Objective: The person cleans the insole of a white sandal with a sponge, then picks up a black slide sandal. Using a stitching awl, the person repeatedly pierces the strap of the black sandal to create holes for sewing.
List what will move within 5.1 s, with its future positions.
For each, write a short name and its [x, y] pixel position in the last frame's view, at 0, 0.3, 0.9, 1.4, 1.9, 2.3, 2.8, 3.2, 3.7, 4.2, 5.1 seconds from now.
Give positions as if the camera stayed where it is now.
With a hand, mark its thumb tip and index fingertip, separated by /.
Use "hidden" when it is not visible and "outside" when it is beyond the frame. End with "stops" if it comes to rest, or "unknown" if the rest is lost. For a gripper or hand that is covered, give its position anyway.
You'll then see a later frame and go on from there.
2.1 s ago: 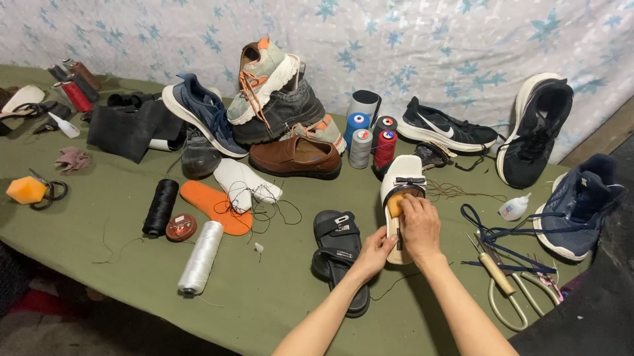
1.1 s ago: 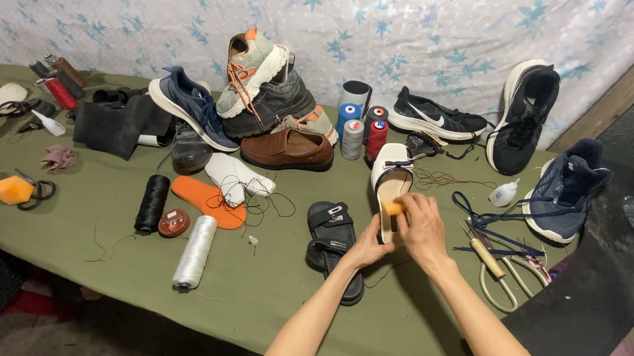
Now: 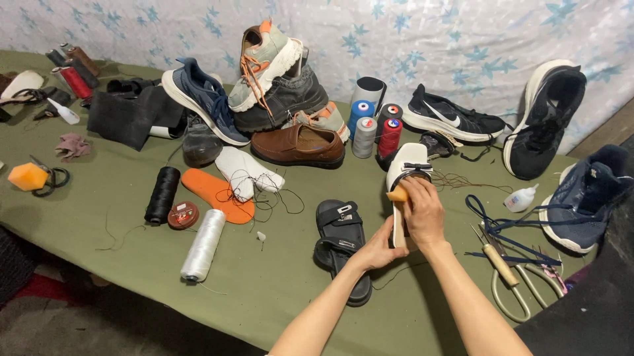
white heeled sandal with black bow: [402, 188] [402, 186] [406, 191] [406, 188] [406, 183] [415, 192] [420, 199] [423, 203] [427, 206] [431, 206] [421, 202]
orange sponge: [398, 196] [400, 195] [401, 223] [418, 192] [415, 213] [413, 229] [463, 156] [444, 168] [463, 160] [462, 175] [443, 161]
left hand: [409, 253]/[400, 212] [412, 253]/[401, 212] [410, 251]/[400, 213] [411, 249]/[405, 213] [410, 249]/[406, 214] [408, 249]/[409, 215] [402, 255]/[408, 220] [398, 253]/[399, 223] [395, 255]/[399, 222] [400, 250]/[407, 223] [393, 250]/[404, 226]
right hand: [407, 200]/[402, 183] [407, 200]/[403, 186] [413, 230]/[407, 220] [416, 199]/[419, 185] [409, 186]/[408, 183] [414, 236]/[408, 233] [469, 166]/[468, 155] [450, 173]/[443, 173] [479, 162]/[469, 166] [472, 183]/[466, 186] [451, 170]/[445, 172]

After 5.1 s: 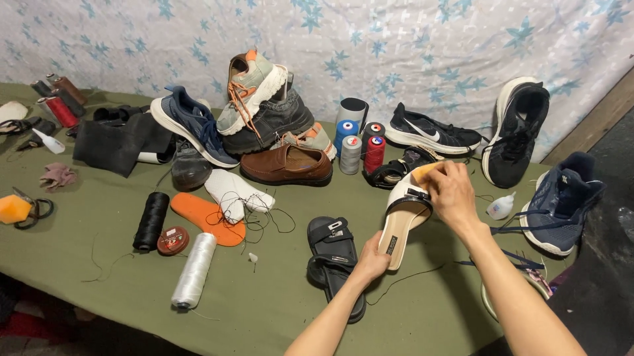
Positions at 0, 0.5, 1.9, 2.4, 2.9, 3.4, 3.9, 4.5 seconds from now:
white heeled sandal with black bow: [406, 215] [407, 215] [385, 199] [429, 177] [445, 187] [446, 193] stops
orange sponge: [423, 174] [453, 223] [444, 262] [439, 262] [437, 261] [442, 261] [448, 264] [452, 263]
left hand: [383, 263]/[392, 239] [383, 263]/[391, 238] [379, 247]/[382, 228] [414, 219]/[418, 205] [438, 209]/[430, 193] [358, 220]/[350, 190] [357, 267]/[321, 227] [336, 275]/[331, 245]
right hand: [432, 182]/[426, 185] [466, 234]/[458, 230] [450, 276]/[446, 268] [446, 276]/[441, 267] [443, 275]/[439, 266] [449, 276]/[445, 267] [454, 276]/[451, 269] [455, 273]/[458, 268]

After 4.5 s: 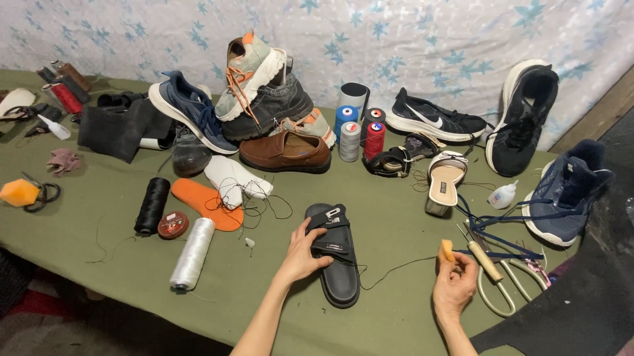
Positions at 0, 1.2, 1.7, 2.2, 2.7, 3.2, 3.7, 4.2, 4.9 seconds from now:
orange sponge: [447, 251] [493, 245] stops
black slide sandal: [334, 253] [332, 249] [331, 250] [331, 249] [323, 249] [327, 249] [334, 239] [343, 244] [341, 245]
wooden-handled stitching awl: [481, 257] [481, 257] [479, 251] [420, 272] [361, 261] [431, 252] [484, 263] [503, 259] [367, 269]
strand of black thread: [398, 267] [392, 272] [395, 271] [395, 271] [396, 263] [375, 261] [395, 260] [410, 258] [412, 273]
left hand: [329, 261]/[325, 232] [306, 237]/[316, 231] [308, 236]/[316, 231] [305, 242]/[316, 233] [298, 235]/[310, 233] [303, 247]/[314, 232] [311, 235]/[309, 220] [325, 240]/[324, 225] [322, 255]/[324, 237]
right hand: [449, 261]/[453, 256] [403, 272]/[408, 272] [482, 264]/[495, 264] [408, 287]/[409, 281] [352, 273]/[363, 278] [411, 263]/[422, 266] [452, 270]/[466, 275] [472, 262]/[485, 267] [368, 279]/[375, 275]

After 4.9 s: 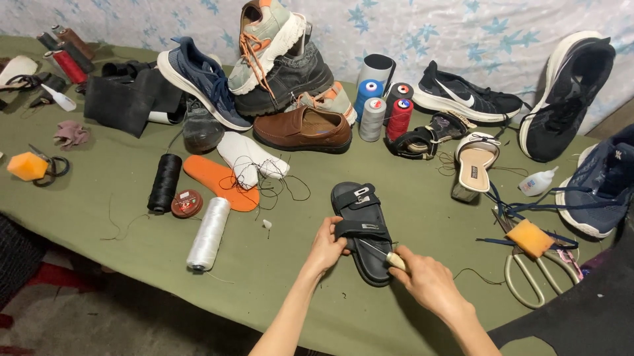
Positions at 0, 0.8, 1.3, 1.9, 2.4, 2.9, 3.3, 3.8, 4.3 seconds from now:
black slide sandal: [364, 231] [363, 233] [366, 229] [372, 221] [381, 203] stops
wooden-handled stitching awl: [392, 258] [376, 255] [371, 247] [372, 229] hidden hidden hidden hidden hidden
left hand: [342, 240]/[343, 222] [339, 227]/[329, 211] [347, 246]/[339, 237] [349, 225]/[344, 223] [356, 205]/[353, 200] stops
right hand: [392, 268]/[399, 264] [377, 262]/[380, 252] [373, 254]/[376, 247] [380, 240]/[380, 231] [381, 222]/[383, 215] [384, 215]/[383, 210] [386, 217]/[382, 210] [388, 217]/[381, 207] [382, 223]/[377, 212]

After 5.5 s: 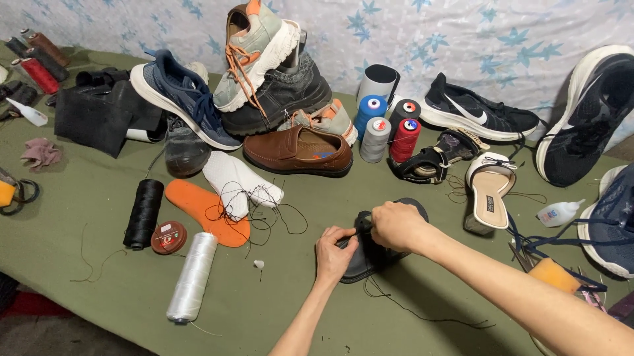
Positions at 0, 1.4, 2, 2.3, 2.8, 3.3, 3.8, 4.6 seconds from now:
black slide sandal: [376, 242] [381, 232] [383, 234] [381, 233] [382, 235] [381, 238] [394, 247] [401, 255]
left hand: [354, 240]/[356, 233] [352, 238]/[358, 233] [352, 238]/[359, 234] [352, 237]/[359, 233] [352, 239]/[357, 235] [354, 238]/[354, 233] [365, 252]/[362, 241] [376, 267]/[361, 244]
right hand: [377, 234]/[383, 233] [381, 241]/[385, 250] [378, 241]/[390, 254] [376, 244]/[384, 251] [392, 259]/[381, 245] [378, 244]/[379, 245] [385, 266]/[390, 254] [395, 279]/[381, 279]

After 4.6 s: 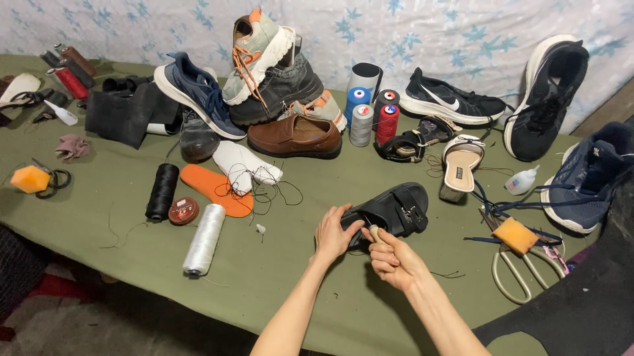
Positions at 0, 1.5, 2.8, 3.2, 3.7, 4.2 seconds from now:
black slide sandal: [384, 214] [361, 195] [357, 208] [363, 215] stops
wooden-handled stitching awl: [375, 233] [395, 259] [381, 274] [378, 263] [351, 231] hidden
left hand: [362, 223]/[351, 207] [346, 216]/[335, 207] [341, 219]/[334, 218] [335, 230]/[330, 215] [347, 248]/[329, 219] [352, 248]/[330, 219]
right hand: [378, 230]/[366, 230] [386, 264]/[382, 255] [374, 280]/[365, 272] [374, 272]/[371, 256] [353, 240]/[357, 235] [359, 230]/[361, 228]

